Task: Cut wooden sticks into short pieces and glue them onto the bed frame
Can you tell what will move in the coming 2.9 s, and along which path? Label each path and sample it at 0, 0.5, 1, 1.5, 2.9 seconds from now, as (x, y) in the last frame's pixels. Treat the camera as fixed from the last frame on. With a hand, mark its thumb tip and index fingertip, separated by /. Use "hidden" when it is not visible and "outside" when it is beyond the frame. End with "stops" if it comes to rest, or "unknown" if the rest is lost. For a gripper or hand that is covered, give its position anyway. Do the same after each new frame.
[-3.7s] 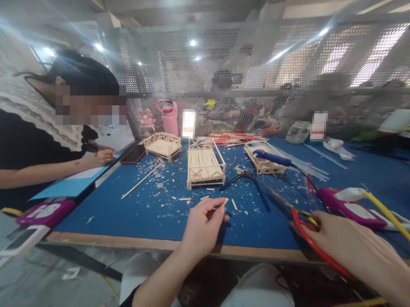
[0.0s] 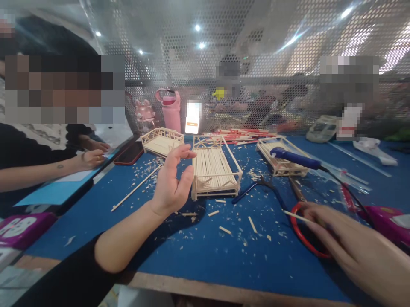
short wooden stick: hidden (229, 177) (231, 175) (230, 173) (225, 202)
left hand: (190, 167)/(192, 145) (219, 180)/(233, 150) (221, 178)/(235, 150) (222, 179)/(233, 149) (208, 225)/(208, 214)

